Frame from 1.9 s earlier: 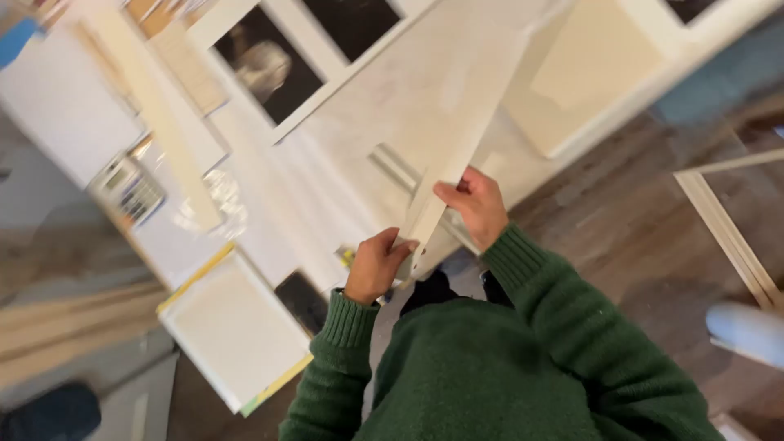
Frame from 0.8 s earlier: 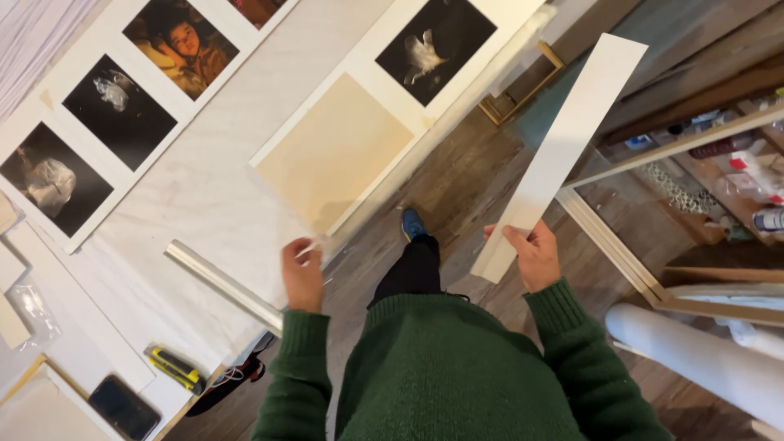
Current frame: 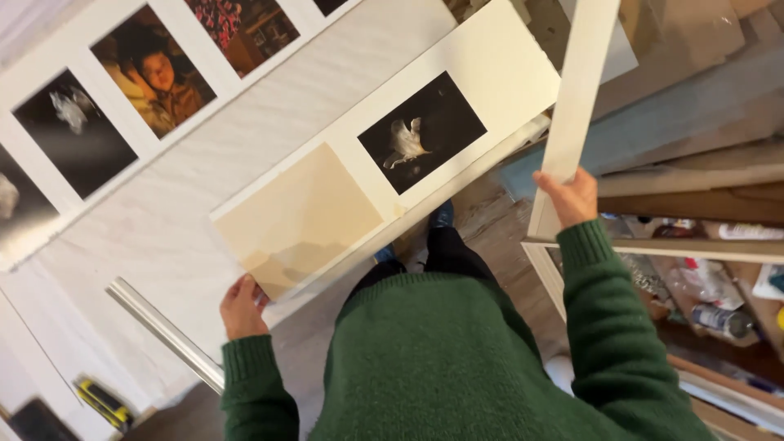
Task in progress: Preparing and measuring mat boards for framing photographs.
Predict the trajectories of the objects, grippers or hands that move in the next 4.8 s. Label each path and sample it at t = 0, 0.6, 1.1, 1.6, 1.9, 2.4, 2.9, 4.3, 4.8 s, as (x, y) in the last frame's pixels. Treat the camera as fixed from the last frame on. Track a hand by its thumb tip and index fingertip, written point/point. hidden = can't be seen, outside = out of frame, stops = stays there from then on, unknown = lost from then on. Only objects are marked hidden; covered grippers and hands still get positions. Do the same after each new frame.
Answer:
narrow white mat board strip: (576, 92) outside outside outside outside outside (669, 10) (537, 137) (466, 35)
long mat board with flower photo and beige panel: (398, 149) (397, 150) (411, 161) (428, 153) (450, 134) (451, 133) (458, 124) (516, 41) (530, 83)
left hand: (247, 278)/(250, 275) (253, 274)/(255, 274) (263, 276)/(263, 276) (293, 285)/(288, 286) (304, 267)/(303, 264) (309, 264)/(309, 257) (328, 260)/(323, 248) (372, 201)/(356, 181) (387, 230)/(370, 206)
right hand: (537, 177)/(543, 170) (558, 64)/(560, 56) (575, 94)/(576, 83) (578, 67)/(584, 56) (602, 54)/(608, 41) (612, 84)/(618, 73) (616, 111)/(619, 98) (531, 188)/(528, 172) (526, 190)/(522, 187)

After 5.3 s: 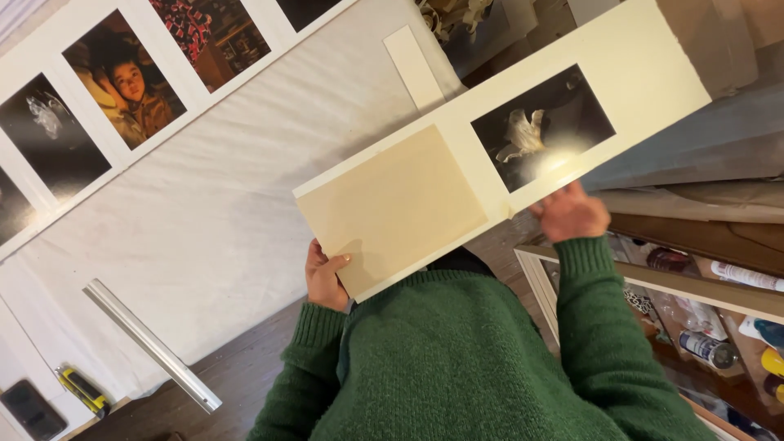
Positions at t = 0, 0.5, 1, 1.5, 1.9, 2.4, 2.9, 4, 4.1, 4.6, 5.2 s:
narrow white mat board strip: (423, 86) (423, 86) (423, 86) (423, 86) (478, 176) (487, 179) (478, 179) (467, 179) (469, 179) (463, 189) (463, 189)
long mat board with flower photo and beige panel: (508, 141) (504, 107) (499, 103) (491, 89) (491, 84) (489, 92) (487, 84) (474, 87) (472, 86) (468, 92) (469, 93)
left hand: (346, 259)/(333, 239) (343, 223)/(325, 202) (334, 220)/(321, 201) (325, 210)/(315, 189) (327, 209)/(316, 189) (325, 215)/(313, 194) (331, 216)/(317, 196) (323, 208)/(308, 191) (323, 207)/(308, 192) (321, 209)/(304, 197) (217, 346)/(186, 361)
right hand: (553, 200)/(542, 169) (585, 122)/(553, 123) (575, 123)/(549, 128) (546, 121)/(543, 108) (494, 206)/(490, 206) (497, 208)/(494, 203) (486, 205)/(483, 203) (476, 202)/(476, 198) (479, 198)/(480, 196) (450, 199)/(448, 180) (396, 236)/(382, 200)

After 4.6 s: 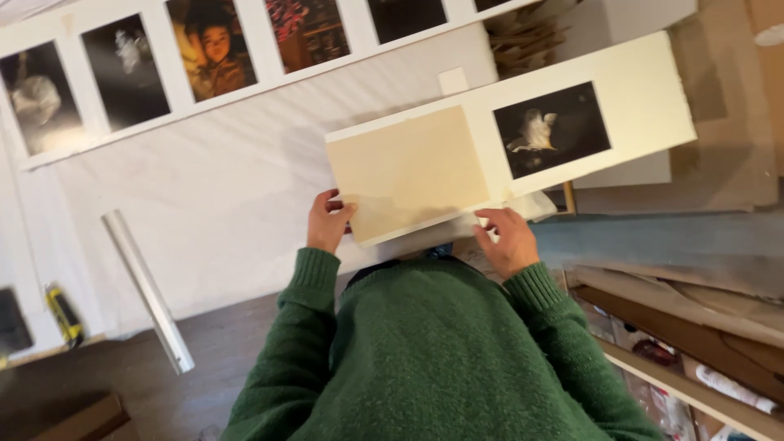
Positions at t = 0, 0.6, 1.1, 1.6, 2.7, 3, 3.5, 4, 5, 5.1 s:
narrow white mat board strip: (453, 82) (453, 82) (453, 82) (453, 82) (453, 82) (453, 82) (492, 227) (491, 231) (443, 80) (442, 79)
long mat board with flower photo and beige panel: (517, 140) (517, 140) (517, 140) (517, 140) (517, 140) (517, 140) (501, 147) (493, 145) (489, 157) (488, 156)
aluminum straightedge ruler: (147, 292) (147, 292) (136, 243) (406, 169) (461, 142) (454, 137) (456, 160) stops
left hand: (352, 206)/(339, 191) (208, 309)/(175, 314) (194, 311)/(166, 297) (357, 133)/(379, 130) (439, 107)/(450, 106) (391, 119)/(405, 95) (354, 221)/(356, 217) (367, 221)/(369, 197) (358, 226)/(362, 207) (358, 227)/(362, 207)
right hand: (477, 228)/(479, 211) (416, 249)/(411, 213) (400, 241)/(409, 215) (386, 258)/(410, 216) (474, 218)/(497, 201) (468, 214)/(487, 201) (506, 257)/(509, 250) (505, 258)/(505, 248) (494, 229)/(496, 230) (495, 229)/(495, 232)

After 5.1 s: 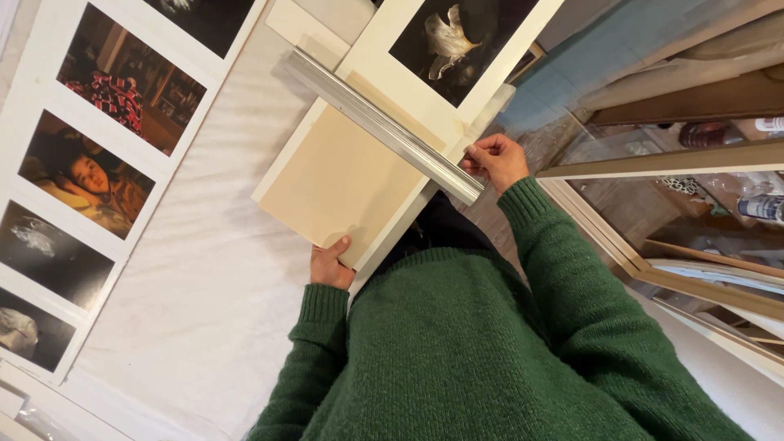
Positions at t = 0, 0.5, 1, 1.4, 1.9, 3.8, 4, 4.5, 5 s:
long mat board with flower photo and beige panel: (419, 74) (429, 63) (450, 50) (450, 50) (450, 50) hidden (379, 6) (393, 104) (356, 139)
aluminum straightedge ruler: (385, 126) (363, 139) (268, 252) (234, 329) (234, 296) hidden hidden (197, 347) (197, 347)
left hand: (348, 238)/(338, 217) (343, 237)/(336, 221) (295, 280)/(289, 269) (269, 324)/(255, 307) (270, 306)/(247, 296) unknown
right hand: (473, 145)/(475, 147) (460, 195)/(455, 195) (384, 253)/(385, 249) (348, 262)/(323, 232) (360, 259)/(330, 232) outside outside (485, 389)/(489, 375) (464, 382)/(465, 368)

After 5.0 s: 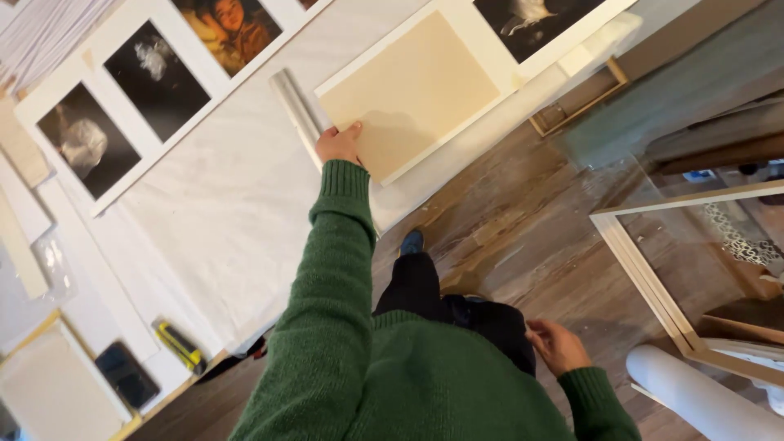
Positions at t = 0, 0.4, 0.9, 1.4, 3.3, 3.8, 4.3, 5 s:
long mat board with flower photo and beige panel: (496, 31) (484, 48) (484, 71) hidden hidden hidden hidden hidden
left hand: (358, 123)/(351, 122) (338, 139)/(308, 139) (331, 162)/(304, 145) (568, 300)/(593, 288) outside outside outside outside
right hand: (530, 335)/(532, 325) (526, 323)/(528, 313) (535, 342)/(536, 332) outside outside outside outside outside

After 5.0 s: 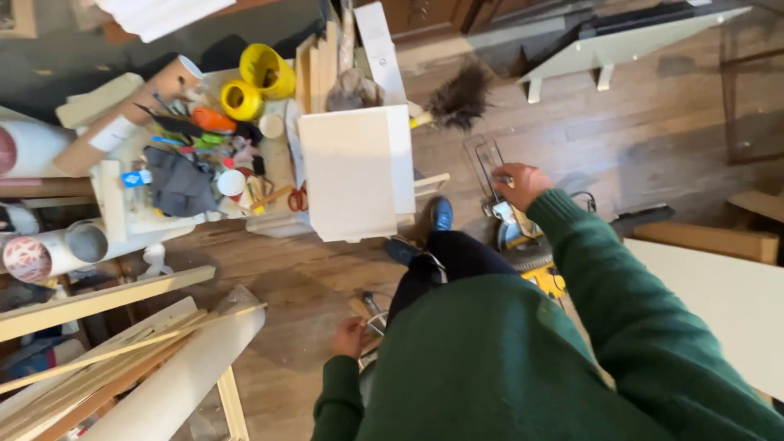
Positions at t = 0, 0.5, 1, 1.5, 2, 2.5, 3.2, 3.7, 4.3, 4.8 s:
stack of cream paper sheets: (356, 172) (356, 172) (356, 172) (348, 155) (369, 112) outside (381, 71) (395, 200) (374, 228) (352, 239)
single cream paper sheet: hidden hidden hidden hidden (349, 201) (355, 159) (395, 248) (406, 252) (421, 257) (391, 323)
left hand: (361, 318)/(361, 314) (359, 311)/(355, 307) (417, 253)/(410, 257) (381, 231)/(372, 235) (403, 185)/(398, 184) (384, 207)/(379, 217) (396, 296)/(387, 288) (412, 276)/(395, 254) (411, 288)/(397, 281) (406, 301)/(385, 303)
right hand: (494, 182)/(495, 171) outside unknown

